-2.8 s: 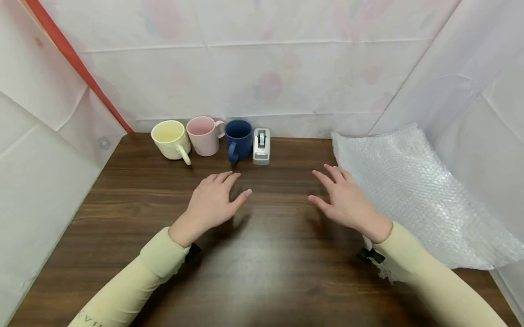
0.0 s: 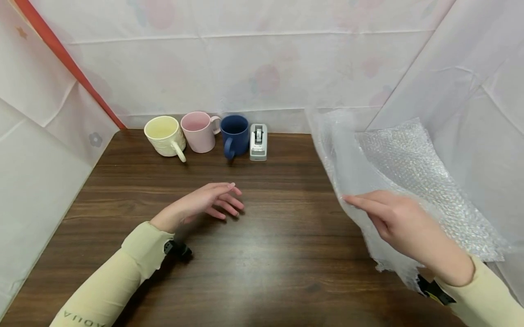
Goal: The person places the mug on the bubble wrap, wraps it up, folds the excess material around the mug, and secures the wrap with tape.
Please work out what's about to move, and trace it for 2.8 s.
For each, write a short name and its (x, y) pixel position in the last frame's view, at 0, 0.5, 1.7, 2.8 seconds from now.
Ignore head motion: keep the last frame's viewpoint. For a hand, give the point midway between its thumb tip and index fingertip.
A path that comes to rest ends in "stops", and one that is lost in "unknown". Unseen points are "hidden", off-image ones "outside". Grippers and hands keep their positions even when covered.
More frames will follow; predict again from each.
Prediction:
bubble wrap sheet: (373, 186) (332, 182) (305, 200) (279, 205)
left hand: (230, 190) (231, 179) (218, 194) (192, 211)
right hand: (348, 204) (319, 234) (333, 238) (358, 189)

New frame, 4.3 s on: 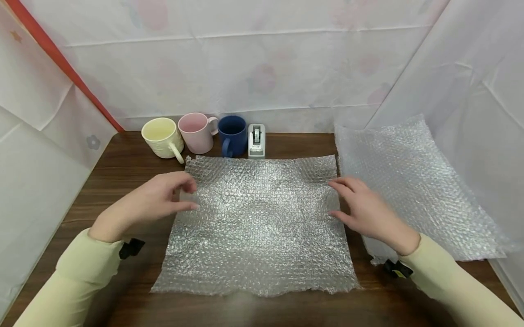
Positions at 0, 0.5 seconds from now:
left hand: (189, 202) (215, 173)
right hand: (322, 198) (300, 214)

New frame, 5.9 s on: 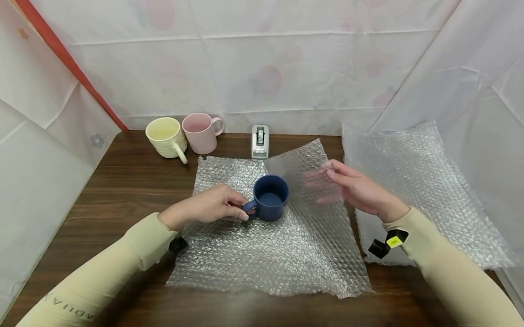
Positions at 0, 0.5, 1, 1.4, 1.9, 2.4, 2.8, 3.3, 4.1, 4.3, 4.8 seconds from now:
bubble wrap sheet: (267, 227) (265, 231) (264, 234) (264, 234) (261, 234) (260, 234) (260, 235) (260, 235) (268, 241) stops
left hand: (241, 218) (245, 221) (248, 225) (248, 226) (247, 226) (232, 198) (196, 170) (206, 174) (255, 178) (257, 182) (262, 201)
right hand: (316, 174) (303, 181) (289, 198) (284, 206) (281, 205) (282, 206) (282, 206) (282, 206) (281, 208) (280, 202) (281, 193)

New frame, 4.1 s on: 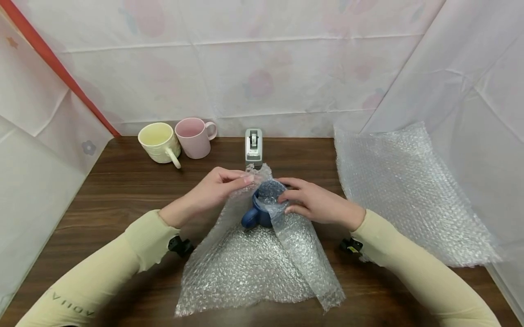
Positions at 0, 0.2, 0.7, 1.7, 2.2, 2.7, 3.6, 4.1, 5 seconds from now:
bubble wrap sheet: (262, 243) (262, 243) (262, 243) (262, 243) (263, 244) (265, 243) (285, 232) stops
left hand: (248, 181) (250, 184) (255, 203) (257, 212) (227, 225) (221, 257) (250, 212) (252, 200) (259, 209)
right hand: (274, 210) (274, 204) (275, 195) (275, 209) (276, 209) (276, 209) (278, 209) (278, 188) (273, 205)

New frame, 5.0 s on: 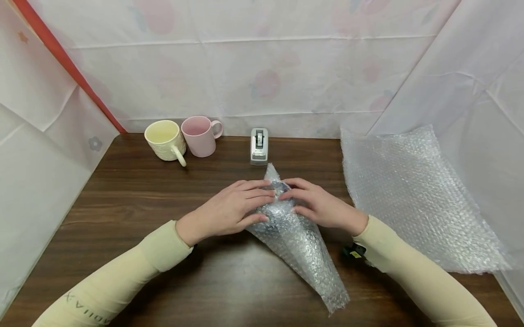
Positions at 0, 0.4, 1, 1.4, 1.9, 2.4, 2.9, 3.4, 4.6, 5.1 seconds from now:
bubble wrap sheet: (291, 234) (291, 235) (292, 233) (292, 233) (289, 224) (280, 211) (278, 208) (275, 206) stops
left hand: (265, 210) (267, 213) (267, 214) (270, 215) (269, 213) (268, 211) (268, 209) (268, 203) (257, 195) (269, 206)
right hand: (279, 206) (281, 202) (320, 256) (316, 266) (304, 237) (290, 199) (289, 194) (279, 180) (277, 189) (276, 187)

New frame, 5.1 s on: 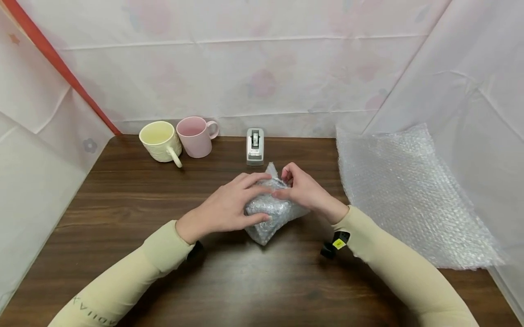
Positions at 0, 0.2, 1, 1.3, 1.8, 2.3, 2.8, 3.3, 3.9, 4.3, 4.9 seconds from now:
left hand: (265, 205) (263, 205) (264, 207) (262, 206) (263, 205) (263, 204) (255, 179) (241, 150) (250, 154) stops
right hand: (272, 187) (271, 186) (268, 213) stops

